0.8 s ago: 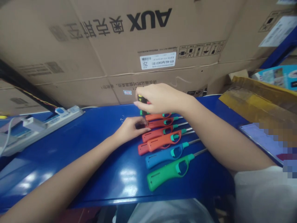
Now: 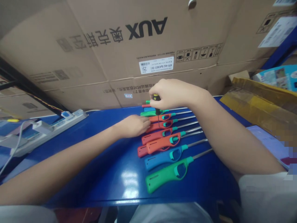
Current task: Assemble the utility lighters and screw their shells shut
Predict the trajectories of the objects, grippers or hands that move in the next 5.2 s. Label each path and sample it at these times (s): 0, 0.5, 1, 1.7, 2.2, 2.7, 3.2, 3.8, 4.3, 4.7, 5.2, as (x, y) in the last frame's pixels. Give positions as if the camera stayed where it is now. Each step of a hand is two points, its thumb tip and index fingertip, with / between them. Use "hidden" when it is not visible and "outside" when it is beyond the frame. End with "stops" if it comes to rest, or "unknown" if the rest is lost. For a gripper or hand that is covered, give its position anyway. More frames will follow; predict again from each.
black screwdriver with yellow cap: (157, 104) (141, 114) (141, 116) (139, 118) (137, 118) (135, 118) (137, 116) (139, 116) (141, 117) (141, 115) (142, 115)
red utility lighter: (157, 136) (157, 136) (157, 136) (158, 135) (158, 136) (159, 134) (161, 133) stops
left hand: (150, 128)/(146, 130) (125, 117)/(124, 121) (123, 120)/(120, 124) (142, 140)/(145, 132) (145, 144)/(150, 137) (147, 142)/(148, 136) (151, 138)/(149, 135) stops
right hand: (154, 103)/(158, 105) (136, 118)/(141, 120) (137, 118)/(142, 121) (128, 118)/(138, 119) (134, 119)/(129, 115) (131, 120)/(130, 118) (133, 117)/(131, 114) (133, 117)/(136, 114) (134, 115)/(136, 116) (136, 117)/(137, 115) (138, 117)/(136, 114)

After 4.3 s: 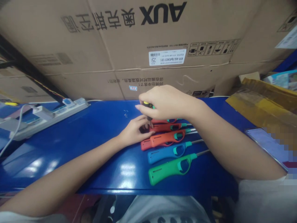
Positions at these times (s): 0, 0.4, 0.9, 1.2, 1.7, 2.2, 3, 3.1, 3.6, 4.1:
right hand: (142, 106)/(144, 108) (144, 108)/(145, 107) (146, 109)/(144, 106) (146, 108)/(146, 105) (146, 109)/(149, 109) (146, 107)/(148, 105) (147, 109)/(140, 103) (146, 108)/(145, 106) (143, 110)/(145, 109) (148, 110)/(143, 106)

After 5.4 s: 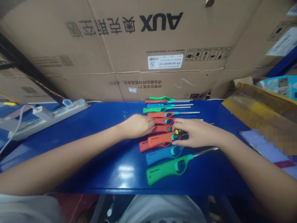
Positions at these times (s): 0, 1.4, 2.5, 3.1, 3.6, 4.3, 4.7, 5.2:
black screwdriver with yellow cap: (183, 133) (181, 134) (184, 133) (182, 134) (183, 125) (188, 115) (186, 116) (182, 105)
green utility lighter: (169, 169) (169, 169) (177, 180) (177, 181) (175, 175) (174, 166) (174, 162) (172, 153)
blue utility lighter: (165, 154) (165, 154) (176, 162) (176, 163) (174, 158) (172, 152) (172, 149) (170, 142)
red utility lighter: (155, 146) (155, 146) (166, 150) (165, 151) (163, 147) (164, 141) (164, 138) (163, 132)
orange utility lighter: (165, 140) (164, 139) (168, 136) (165, 139) (163, 138) (161, 131) (162, 129) (161, 123)
red utility lighter: (162, 129) (162, 130) (162, 130) (159, 131) (158, 129) (160, 121) (160, 121) (160, 108)
red utility lighter: (161, 121) (161, 121) (161, 121) (161, 121) (160, 121) (162, 110) (162, 110) (160, 103)
left hand: (155, 128)/(149, 129) (128, 105)/(132, 107) (171, 193)/(181, 163) (171, 194)/(180, 163) (167, 187)/(178, 159) (168, 175)/(177, 150) (168, 171)/(177, 147) (169, 163)/(175, 139)
right hand: (175, 143)/(176, 135) (174, 141)/(177, 135) (177, 141)/(175, 133) (174, 139)/(171, 133) (181, 127)/(180, 127) (182, 116)/(179, 115) (183, 117)/(182, 118) (179, 108)/(177, 105)

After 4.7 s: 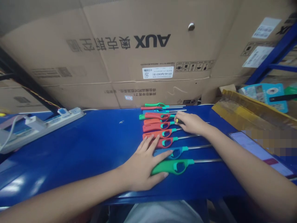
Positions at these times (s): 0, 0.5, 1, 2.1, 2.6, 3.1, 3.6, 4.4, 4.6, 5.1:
black screwdriver with yellow cap: (180, 121) (176, 111) (153, 99) (140, 112) (142, 111) (143, 112) (140, 111) (141, 115) stops
green utility lighter: (170, 167) (168, 157) (170, 167) stops
blue utility lighter: (167, 153) (166, 146) (165, 152) stops
red utility lighter: (160, 143) (159, 137) (156, 140) stops
red utility lighter: (156, 127) (155, 114) (153, 118) stops
red utility lighter: (157, 116) (155, 109) (152, 113) stops
left hand: (165, 177)/(172, 152) (166, 168)/(170, 144) (145, 132)/(147, 129) (146, 136)/(145, 131) (146, 135)/(146, 131) (146, 135)/(146, 130) (146, 137)/(147, 132) stops
right hand: (177, 122)/(176, 123) (173, 113)/(172, 111) (141, 94)/(146, 97) (136, 113)/(136, 108) (138, 111)/(137, 109) (139, 110)/(138, 106) (139, 112)/(135, 108) (137, 115)/(138, 114) stops

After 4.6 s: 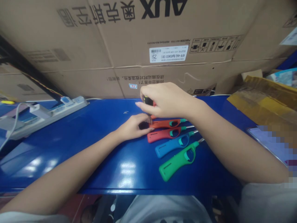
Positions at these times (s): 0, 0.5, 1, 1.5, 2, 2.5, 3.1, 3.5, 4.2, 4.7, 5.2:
black screwdriver with yellow cap: (148, 104) (150, 104) (149, 105) (147, 104) (147, 104) (150, 104) (160, 98) (169, 101) stops
left hand: (153, 129)/(152, 125) (154, 129)/(152, 125) (153, 129)/(152, 124) (153, 129)/(153, 124) (153, 129)/(152, 124) (154, 129)/(152, 125) (154, 127)/(152, 125) (153, 124)/(151, 127) (154, 124)/(149, 125) (153, 126)/(148, 127) (153, 122)/(148, 124)
right hand: (143, 102)/(145, 102) (143, 104)/(144, 103) (143, 104)/(142, 102) (145, 105)/(140, 100) (146, 104)/(141, 100) (146, 104)/(145, 100) (158, 100)/(157, 100) (168, 105)/(174, 103) (168, 103)/(174, 103) stops

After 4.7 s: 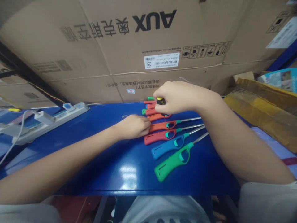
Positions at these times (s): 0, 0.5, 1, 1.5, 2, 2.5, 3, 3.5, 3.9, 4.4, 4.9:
black screwdriver with yellow cap: (161, 104) (161, 103) (159, 103) (160, 103) (152, 115) (147, 118) (145, 118) (139, 122) (139, 126) (140, 122) (142, 122)
red utility lighter: (161, 136) (161, 136) (161, 136) (161, 136) (161, 136) (161, 136) (161, 136) (159, 140) (157, 142) (160, 139) (160, 139)
left hand: (149, 128)/(144, 130) (149, 125)/(144, 127) (148, 127)/(143, 128) (149, 129)/(144, 130) (122, 110)/(120, 114) (124, 111)/(122, 114) (154, 157)/(156, 127) (151, 145)/(152, 129) (150, 142)/(151, 134) (150, 144)/(151, 136) (149, 145)/(152, 137)
right hand: (161, 107)/(166, 107) (160, 106)/(165, 107) (158, 106)/(163, 107) (158, 106)/(163, 106) (151, 115)/(155, 117) (146, 118)/(150, 120) (143, 121)/(146, 123) (134, 123)/(132, 120) (133, 126)/(137, 122) (134, 124)/(137, 119) (135, 122)/(133, 118)

